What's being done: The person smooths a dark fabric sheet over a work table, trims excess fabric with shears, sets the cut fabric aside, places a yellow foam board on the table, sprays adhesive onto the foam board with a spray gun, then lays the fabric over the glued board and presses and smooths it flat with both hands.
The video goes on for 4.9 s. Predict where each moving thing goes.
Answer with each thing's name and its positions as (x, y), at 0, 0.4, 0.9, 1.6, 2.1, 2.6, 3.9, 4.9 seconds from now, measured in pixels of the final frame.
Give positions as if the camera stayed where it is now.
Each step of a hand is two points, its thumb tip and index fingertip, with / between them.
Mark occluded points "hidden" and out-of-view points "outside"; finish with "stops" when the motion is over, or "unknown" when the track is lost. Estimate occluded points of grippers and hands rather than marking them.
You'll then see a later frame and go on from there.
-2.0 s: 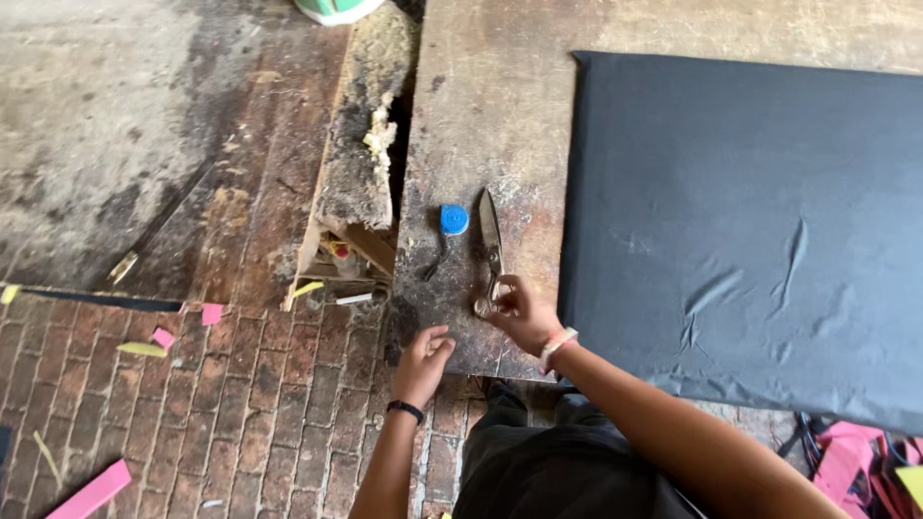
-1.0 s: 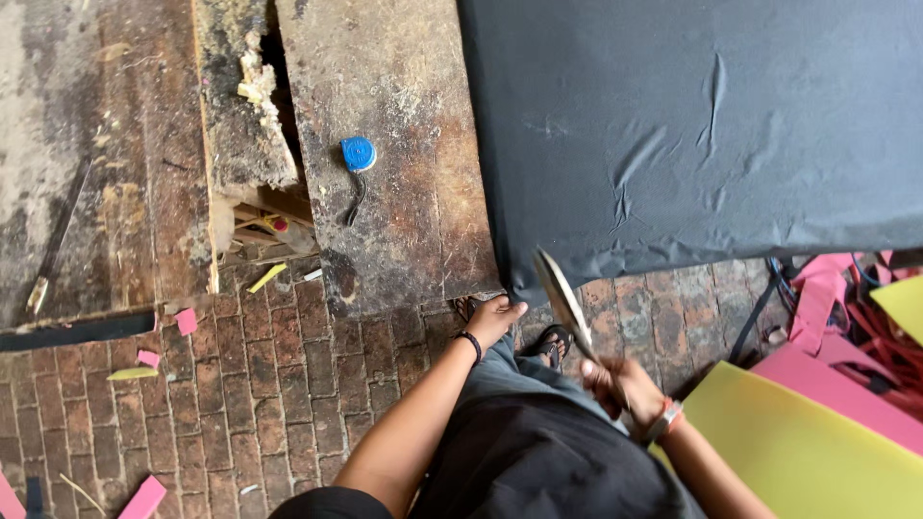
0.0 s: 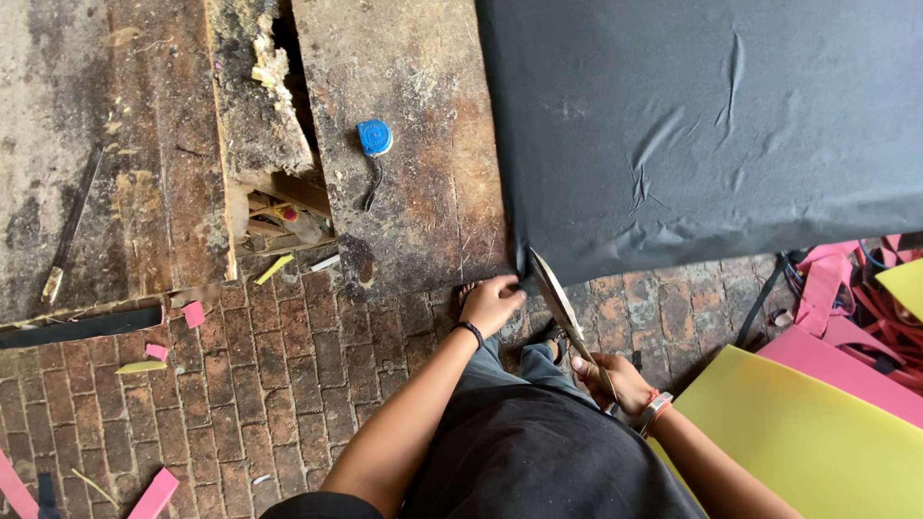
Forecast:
large metal shears: (574, 332) (572, 314) (558, 327) (543, 314) (547, 289) (520, 180) (524, 119) (847, 474)
narrow black fabric strip: hidden hidden hidden hidden hidden (501, 185) (448, 76) (732, 324)
left hand: (524, 293)/(518, 281) (515, 290)/(518, 291) (503, 249)/(508, 247) (524, 235)/(520, 243) (520, 243)/(515, 251) (499, 265)/(491, 261) (420, 219)/(407, 223) outside
right hand: (573, 358)/(583, 382) (574, 355)/(604, 356) (565, 374)/(577, 382) (536, 343)/(540, 360) (539, 320)/(547, 343) (516, 204)/(520, 228) (523, 143)/(534, 171) (815, 483)/(788, 488)

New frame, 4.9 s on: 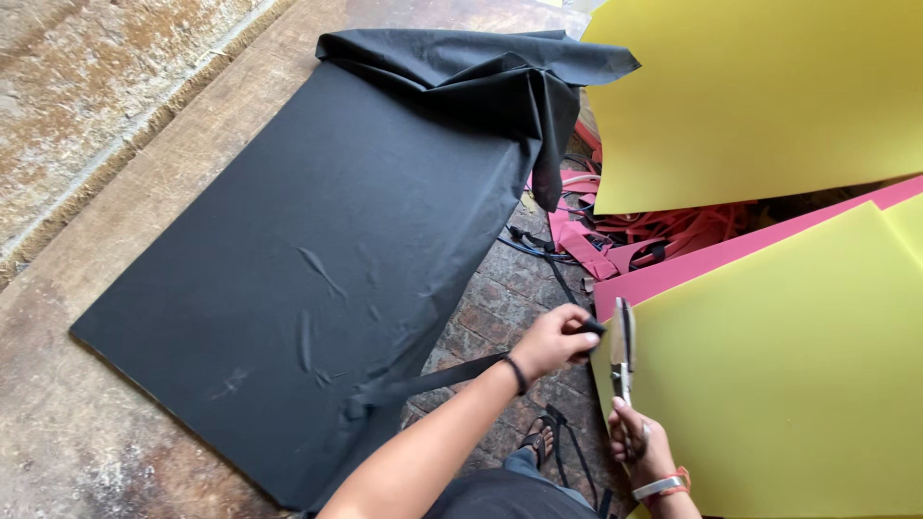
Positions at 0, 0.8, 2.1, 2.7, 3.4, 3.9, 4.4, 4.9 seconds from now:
large metal shears: (622, 375) (670, 326) (553, 219) (549, 218) (536, 200) (505, 188) (476, 190) (437, 171)
large loose black fabric piece: (490, 79) (490, 79) (504, 89) (505, 95) (509, 97) (492, 99) (482, 97) (471, 93)
narrow black fabric strip: (461, 372) (569, 262) (558, 205) (558, 205) hidden hidden hidden hidden
left hand: (593, 339)/(592, 326) (558, 262)/(550, 254) (508, 165)/(484, 135) (502, 165)/(484, 135) (499, 160)/(485, 137) (507, 144)/(491, 134) (518, 127)/(512, 106) (489, 117)/(493, 111)
right hand: (618, 401)/(615, 421) (664, 352)/(662, 372) (564, 232)/(584, 247) (560, 232)/(579, 249) (550, 214)/(572, 217) (517, 200)/(538, 204) (504, 199)/(508, 203) (453, 193)/(452, 183)

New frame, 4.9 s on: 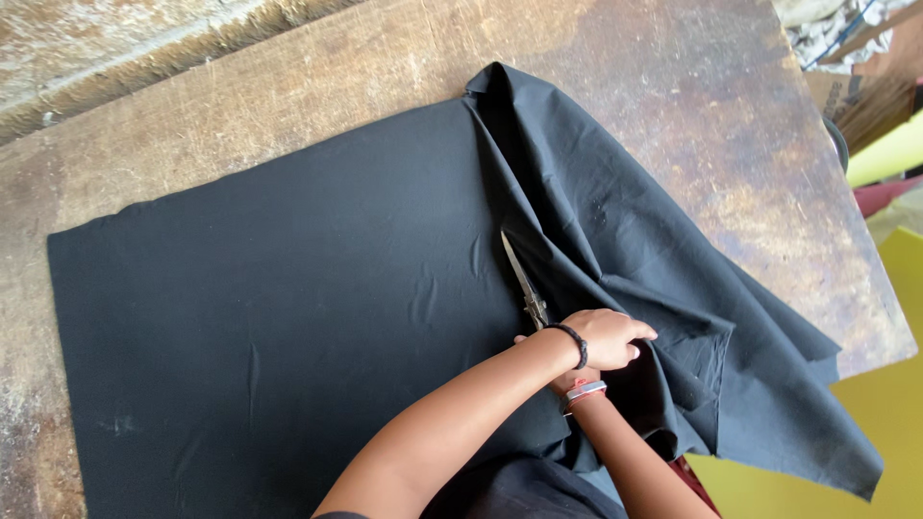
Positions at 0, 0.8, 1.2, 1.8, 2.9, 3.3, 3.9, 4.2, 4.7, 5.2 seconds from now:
large metal shears: (534, 303) (519, 255) (506, 199) (508, 156) (612, 253) (606, 307) (586, 380) (564, 387) (436, 423) (410, 425)
black fabric-covered foam board: (296, 332) (296, 332) (296, 332) (296, 332) (298, 318) (317, 320) (367, 292) (350, 247) stops
large loose black fabric piece: (656, 281) (653, 277) (645, 263) (662, 233) (662, 233) (662, 233) (644, 244) (640, 254) (634, 240) (612, 232)
left hand: (635, 353)/(653, 337) (577, 252)/(580, 254) (594, 255)/(585, 256) (595, 238)/(608, 201) (459, 361)/(440, 332) (550, 403)/(545, 432) (557, 398)/(568, 407) (562, 404)/(573, 419) (573, 406)/(582, 422) (511, 447)/(499, 434)
right hand: (518, 357)/(537, 328) (516, 310)/(532, 308) (491, 232)/(520, 243) (497, 189)/(515, 205) (611, 289)/(620, 306) (645, 338)/(671, 327) (630, 402)/(648, 382) (597, 404)/(623, 391) (458, 435)/(485, 415) (436, 438)/(460, 422)

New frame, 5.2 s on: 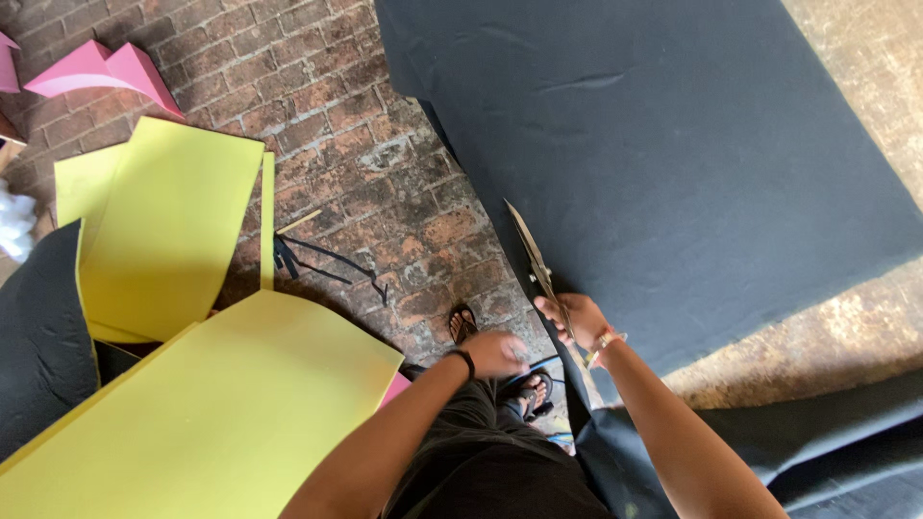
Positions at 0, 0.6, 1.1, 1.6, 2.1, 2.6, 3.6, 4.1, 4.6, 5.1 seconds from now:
large metal shears: (541, 272) (533, 256) (467, 147) (474, 164) (473, 144) (432, 79) (455, 123) (422, 233) (420, 341) (460, 445)
black fabric-covered foam board: (656, 159) (656, 159) (656, 159) (656, 159) (656, 159) (656, 159) (647, 244) (639, 209) (719, 202) (689, 195)
left hand: (529, 371)/(525, 355) (499, 219)/(497, 232) (488, 228)/(482, 242) (460, 193)/(463, 199) (429, 93)/(428, 103) (422, 101)/(416, 112) (440, 27)/(439, 41) (456, 120)/(473, 140) (611, 131)/(614, 130) outside
right hand: (537, 300)/(551, 320) (528, 283)/(544, 306) (466, 173)/(479, 196) (473, 189)/(488, 210) (468, 163)/(476, 183) (425, 99)/(438, 123) (423, 128)/(408, 150) (394, 224)/(373, 232) (392, 320)/(374, 316) (454, 414)/(440, 400)

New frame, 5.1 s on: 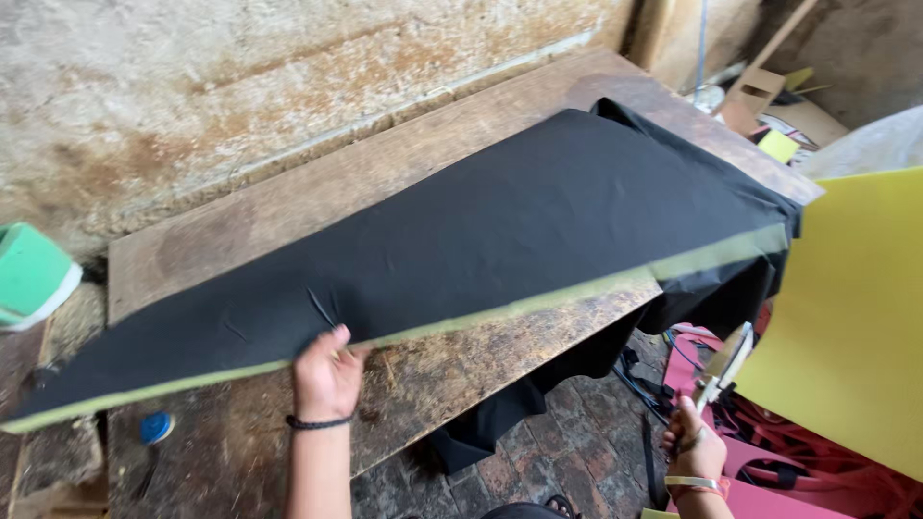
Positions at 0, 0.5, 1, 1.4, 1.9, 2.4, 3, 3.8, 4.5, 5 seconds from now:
large metal shears: (712, 385) (701, 434) (648, 414) (684, 374) (619, 415) (653, 466) (633, 424) (655, 423) (668, 334) (644, 315)
black fabric-covered foam board: (469, 245) (484, 318) (483, 314) (400, 283) (485, 190) (483, 179) (433, 248) (405, 295) (411, 309) (426, 334)
left hand: (338, 334)/(332, 312) (333, 385)/(360, 381) (432, 376)/(399, 359) (287, 265)/(302, 264) (418, 333)/(433, 332) (409, 274)/(421, 288) (330, 401)/(332, 400) (484, 332)/(489, 339) (518, 362)/(523, 370) (523, 418)/(524, 421)
right hand: (687, 396)/(678, 412) (675, 440)/(669, 458) (630, 437)/(631, 460) (664, 415)/(664, 441) (609, 450)/(613, 478) (649, 513)/outside (627, 458)/(633, 484) (660, 468)/(672, 491) (669, 369)/(680, 385) (690, 334)/(691, 336)

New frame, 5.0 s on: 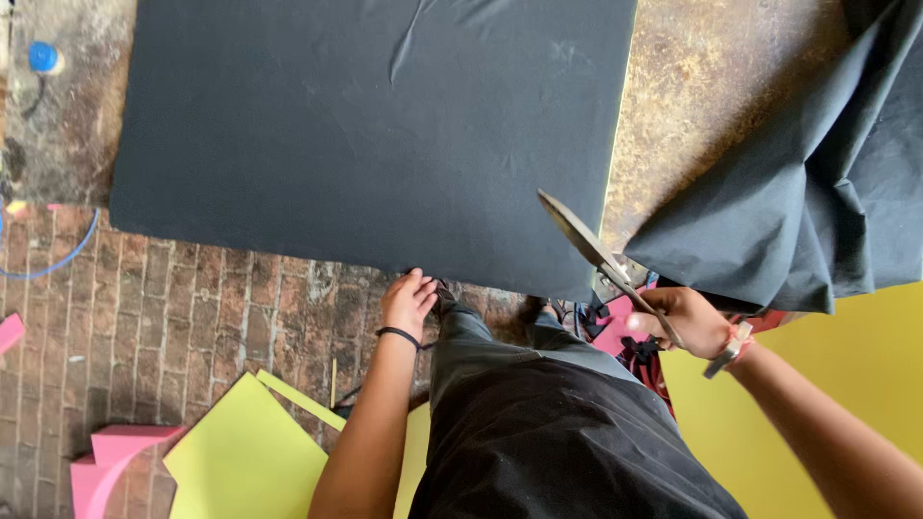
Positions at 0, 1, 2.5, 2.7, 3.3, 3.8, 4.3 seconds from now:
large metal shears: (609, 267) (625, 292) (416, 243) (383, 235) (186, 222) (183, 223) (158, 203)
black fabric-covered foam board: (375, 123) (385, 169) (472, 60) stops
narrow black fabric strip: hidden hidden (399, 255) (380, 251) (268, 252) (263, 255) (101, 371)
left hand: (417, 270)/(419, 272) (579, 297)/(579, 302) (388, 246)/(394, 252) (394, 260)/(396, 268) (388, 323)/(389, 323) (358, 342)/(367, 339) (34, 437)/(45, 423)
right hand: (628, 323)/(634, 322) (658, 320)/(677, 321) (438, 264)/(461, 266) (401, 254)/(426, 255) (194, 240)/(229, 235) (200, 238)/(224, 240) (175, 215)/(201, 221)

